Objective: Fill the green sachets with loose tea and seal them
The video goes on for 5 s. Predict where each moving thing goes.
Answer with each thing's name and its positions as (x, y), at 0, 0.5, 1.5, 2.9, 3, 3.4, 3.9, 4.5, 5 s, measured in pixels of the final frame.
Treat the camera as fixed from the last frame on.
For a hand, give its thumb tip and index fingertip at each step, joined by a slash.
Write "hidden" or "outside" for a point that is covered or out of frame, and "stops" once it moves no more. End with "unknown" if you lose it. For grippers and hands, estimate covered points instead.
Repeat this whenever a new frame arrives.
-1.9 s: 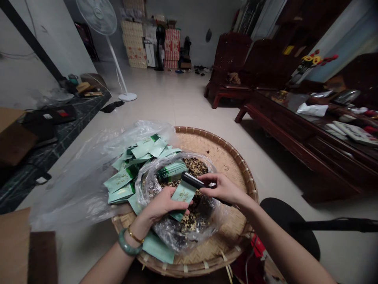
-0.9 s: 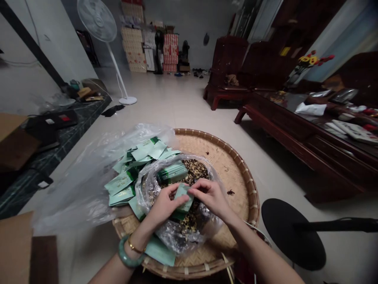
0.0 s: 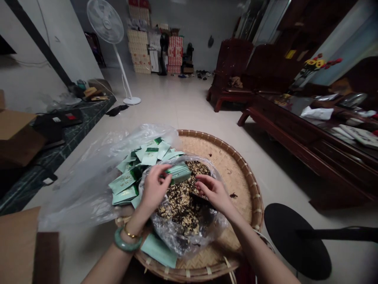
black handheld heat sealer: (201, 197) (204, 200) (214, 207) stops
green sachet: hidden hidden (182, 185) (184, 201) (184, 200) (183, 199) (182, 197) (185, 189) (186, 191)
left hand: (168, 173)/(168, 167) (172, 181)/(176, 178) (178, 187)/(177, 188) (182, 194)/(184, 192) (183, 194)/(185, 193) (182, 191)/(183, 189) (181, 191)/(182, 189) (178, 187)/(180, 185) (172, 183)/(176, 183)
right hand: (197, 182)/(194, 178) (193, 180)/(188, 176) (190, 176)/(189, 165) (190, 187)/(193, 188) (192, 186)/(193, 188) (193, 185)/(190, 177) (191, 183)/(191, 184) (190, 195)/(185, 193) (193, 192)/(183, 192)

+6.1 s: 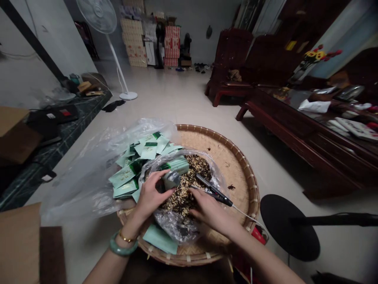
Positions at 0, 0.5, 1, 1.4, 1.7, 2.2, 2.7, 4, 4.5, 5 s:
green sachet: (171, 181) (171, 180) (166, 178) (168, 179) (174, 180) (181, 181) (181, 181) (178, 183) stops
handful of loose tea: hidden hidden (186, 187) (187, 182) (195, 176) (200, 167) (193, 172) hidden hidden hidden
left hand: (172, 186)/(170, 171) (173, 185)/(170, 171) (170, 183)/(166, 170) (171, 183)/(168, 170) (175, 184)/(173, 171) (181, 185)/(181, 171) (182, 186)/(181, 171) (179, 187)/(179, 171) stops
right hand: (193, 210)/(186, 189) (182, 204)/(174, 187) (184, 188)/(181, 178) (193, 170)/(187, 171) (203, 162)/(193, 169) (212, 155)/(202, 155) (202, 164)/(195, 158) (185, 185)/(178, 178) (180, 187)/(176, 174) (185, 179)/(179, 177)

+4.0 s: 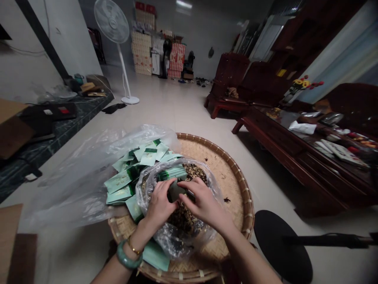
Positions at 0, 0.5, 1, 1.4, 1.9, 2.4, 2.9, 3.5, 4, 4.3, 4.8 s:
left hand: (176, 196)/(177, 180) (176, 197)/(176, 179) (176, 197)/(178, 181) (174, 196)/(179, 188) (167, 189)/(169, 184) (164, 190)/(175, 181) (164, 189)/(170, 187) (173, 191)/(178, 192) (172, 191)/(177, 192) (171, 192)/(178, 192) (174, 196)/(177, 195)
right hand: (183, 195)/(177, 187) (178, 196)/(175, 183) (184, 188)/(178, 185) (181, 193)/(176, 195) (194, 201)/(188, 204) (181, 203)/(179, 201) (186, 206)/(180, 203) (183, 189)/(179, 187) (187, 185)/(183, 184) (192, 198)/(188, 192) (182, 200)/(184, 203)

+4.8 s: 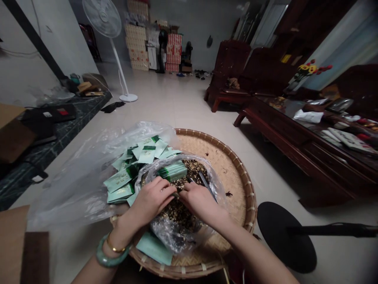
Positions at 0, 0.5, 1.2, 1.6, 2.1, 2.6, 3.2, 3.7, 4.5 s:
black handheld heat sealer: (207, 189) (207, 189) (207, 189) (207, 189) (205, 188) (204, 187) (214, 190) (196, 191) (203, 189)
green sachet: (176, 194) (173, 192) (177, 189) (176, 185) (175, 197) (174, 190) (174, 192) (179, 200) (179, 198)
left hand: (174, 194)/(176, 192) (168, 200)/(173, 201) (173, 192)/(183, 184) (177, 189)/(177, 184) (179, 181)/(178, 187) (186, 192)/(184, 186) (185, 191)/(184, 188) (189, 203)/(188, 196) (181, 180)/(190, 189)
right hand: (182, 197)/(184, 200) (174, 201)/(173, 199) (181, 186)/(179, 189) (195, 181)/(192, 181) (181, 181)/(185, 186) (197, 184)/(199, 171) (207, 191)/(202, 175) (194, 196)/(183, 184) (195, 188)/(188, 178)

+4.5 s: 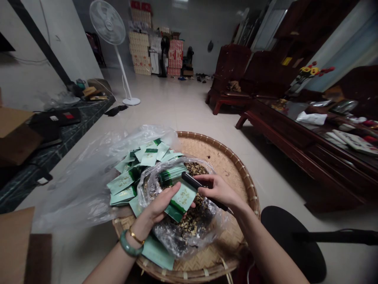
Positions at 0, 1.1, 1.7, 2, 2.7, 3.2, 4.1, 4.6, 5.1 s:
black handheld heat sealer: (204, 192) (211, 189) hidden hidden (199, 192) (203, 192) (214, 198) stops
green sachet: (181, 201) (182, 197) (183, 200) (181, 206) (172, 174) hidden hidden hidden hidden
left hand: (183, 182)/(192, 192) (183, 183)/(192, 193) (188, 190)/(190, 189) (186, 191)/(186, 196) (172, 179)/(174, 175) (172, 181)/(172, 184) (178, 200)/(175, 198) (177, 197)/(177, 193) (179, 199)/(180, 194)
right hand: (197, 191)/(190, 180) (203, 188)/(198, 178) (190, 186)/(190, 189) (187, 195)/(187, 198) (199, 188)/(196, 186) (205, 192)/(200, 189) (197, 192)/(194, 194) (198, 195)/(193, 195) (193, 198)/(191, 200)

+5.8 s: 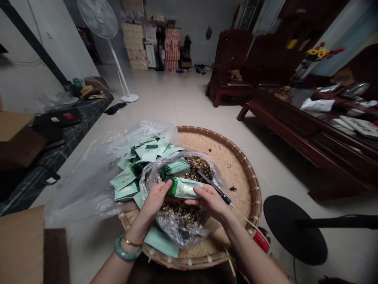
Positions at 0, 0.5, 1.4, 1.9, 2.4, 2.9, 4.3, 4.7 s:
black handheld heat sealer: (215, 189) (215, 189) (215, 189) (215, 189) (215, 189) hidden (213, 190) (208, 197)
green sachet: (185, 189) (183, 189) (167, 181) (165, 180) (166, 181) (172, 182) (175, 182) (176, 182)
handful of loose tea: hidden hidden hidden hidden (186, 194) (193, 179) hidden hidden
left hand: (173, 180)/(178, 189) (178, 194)/(185, 177) (171, 185)/(168, 173) (169, 183)/(165, 171) (172, 186)/(166, 172) (175, 187)/(171, 173) (180, 186)/(175, 171) (180, 186)/(176, 171)
right hand: (193, 188)/(185, 187) (186, 187)/(174, 187) (189, 209)/(186, 187) (178, 204)/(173, 187) (186, 183)/(182, 181) (202, 164)/(194, 169) (210, 173)/(197, 169) (201, 181)/(188, 169)

